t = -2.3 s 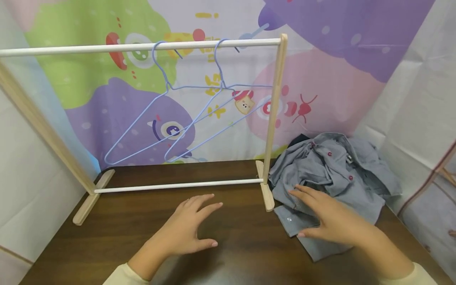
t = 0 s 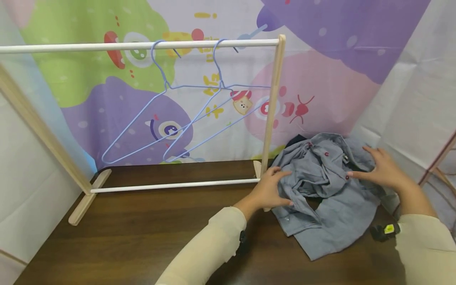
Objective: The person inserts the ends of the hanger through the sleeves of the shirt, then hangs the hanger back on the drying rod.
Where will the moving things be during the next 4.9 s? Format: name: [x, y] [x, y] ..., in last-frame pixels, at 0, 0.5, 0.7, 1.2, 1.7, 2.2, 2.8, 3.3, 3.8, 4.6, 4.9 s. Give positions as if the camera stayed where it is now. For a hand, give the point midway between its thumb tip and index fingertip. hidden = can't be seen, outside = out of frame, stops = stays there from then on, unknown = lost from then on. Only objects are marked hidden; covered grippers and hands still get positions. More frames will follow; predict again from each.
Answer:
gray button-up shirt: [328, 187] [328, 187] [329, 187] [327, 189] [325, 192] [322, 194] [319, 194] [316, 191] [309, 189] [285, 194] [279, 196]
left hand: [286, 185] [290, 185] [293, 185] [288, 185] [287, 184] [292, 181] [287, 184] [277, 180] [263, 180] [235, 194] [227, 198]
right hand: [348, 158] [347, 151] [347, 149] [346, 163] [343, 166] [333, 173] [339, 172] [337, 169] [325, 169] [295, 183] [284, 185]

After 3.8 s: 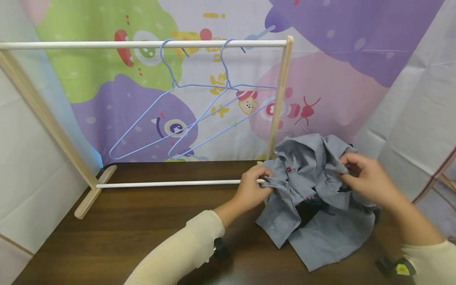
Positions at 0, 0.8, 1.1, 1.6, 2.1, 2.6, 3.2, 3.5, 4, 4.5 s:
gray button-up shirt: [313, 190] [290, 194] [283, 196] [262, 197] [251, 198] [255, 207] [259, 210] stops
left hand: [267, 181] [239, 194] [230, 197] [209, 198] [196, 203] [196, 211] [194, 207] [200, 201] [203, 209] [202, 216]
right hand: [329, 171] [299, 184] [288, 185] [268, 186] [253, 189] [256, 198] [268, 198] [297, 190] [300, 188] [294, 196]

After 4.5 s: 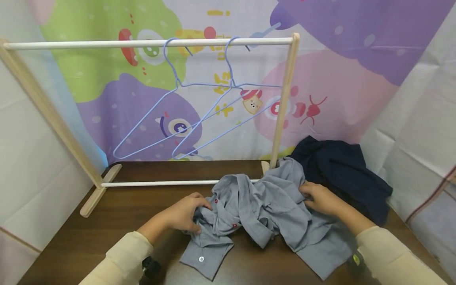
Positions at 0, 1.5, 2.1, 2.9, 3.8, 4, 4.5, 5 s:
gray button-up shirt: [262, 211] [230, 220] [233, 217] [234, 218] [236, 208] stops
left hand: [205, 216] [174, 207] [179, 209] [180, 206] [201, 183] [204, 182] [204, 183] [199, 177]
right hand: [299, 197] [247, 201] [261, 195] [266, 193] [220, 229] [215, 235] [222, 234] [225, 229]

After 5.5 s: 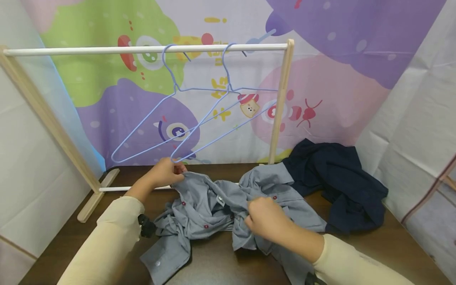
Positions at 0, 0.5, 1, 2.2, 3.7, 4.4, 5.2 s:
gray button-up shirt: [235, 211] [240, 206] [242, 211] [245, 204] [253, 199] [251, 210] [250, 213]
left hand: [184, 174] [192, 175] [203, 192] [193, 176] [197, 164] [199, 192] [197, 179]
right hand: [251, 213] [283, 167] [283, 178] [307, 162] [308, 150] [298, 162] [298, 169]

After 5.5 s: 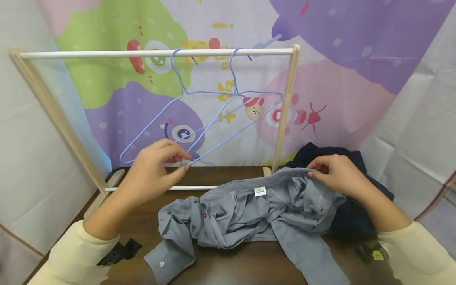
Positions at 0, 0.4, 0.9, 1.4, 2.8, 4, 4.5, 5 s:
light blue wire hanger: [185, 117] [185, 117] [185, 117] [184, 118] [172, 147] [171, 188] [172, 201] [203, 207]
left hand: [188, 163] [161, 137] [149, 123] [154, 126] [135, 157] [135, 199] [135, 211] [160, 211]
right hand: [302, 172] [303, 172] [302, 173] [304, 175] [301, 181] stops

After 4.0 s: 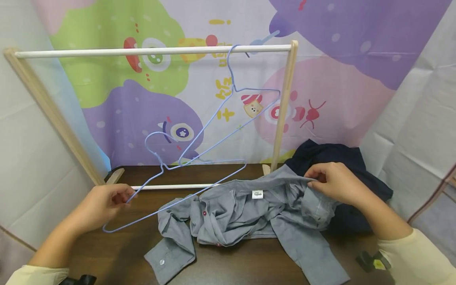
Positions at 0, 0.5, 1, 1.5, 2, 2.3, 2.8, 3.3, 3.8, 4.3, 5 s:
light blue wire hanger: [170, 187] [171, 200] [202, 206] [224, 209] [239, 204] [249, 199] [261, 198] [265, 196] [266, 196] [268, 193] [274, 192]
left hand: [134, 198] [134, 211] [159, 210] [180, 216] [200, 216] [211, 214] [226, 212] [228, 206] [224, 202] [225, 199] [230, 197]
right hand: [301, 181] [301, 181] [302, 180] [303, 171] [291, 177] [285, 179] [264, 191] [274, 178] [274, 174] [282, 171] [290, 169]

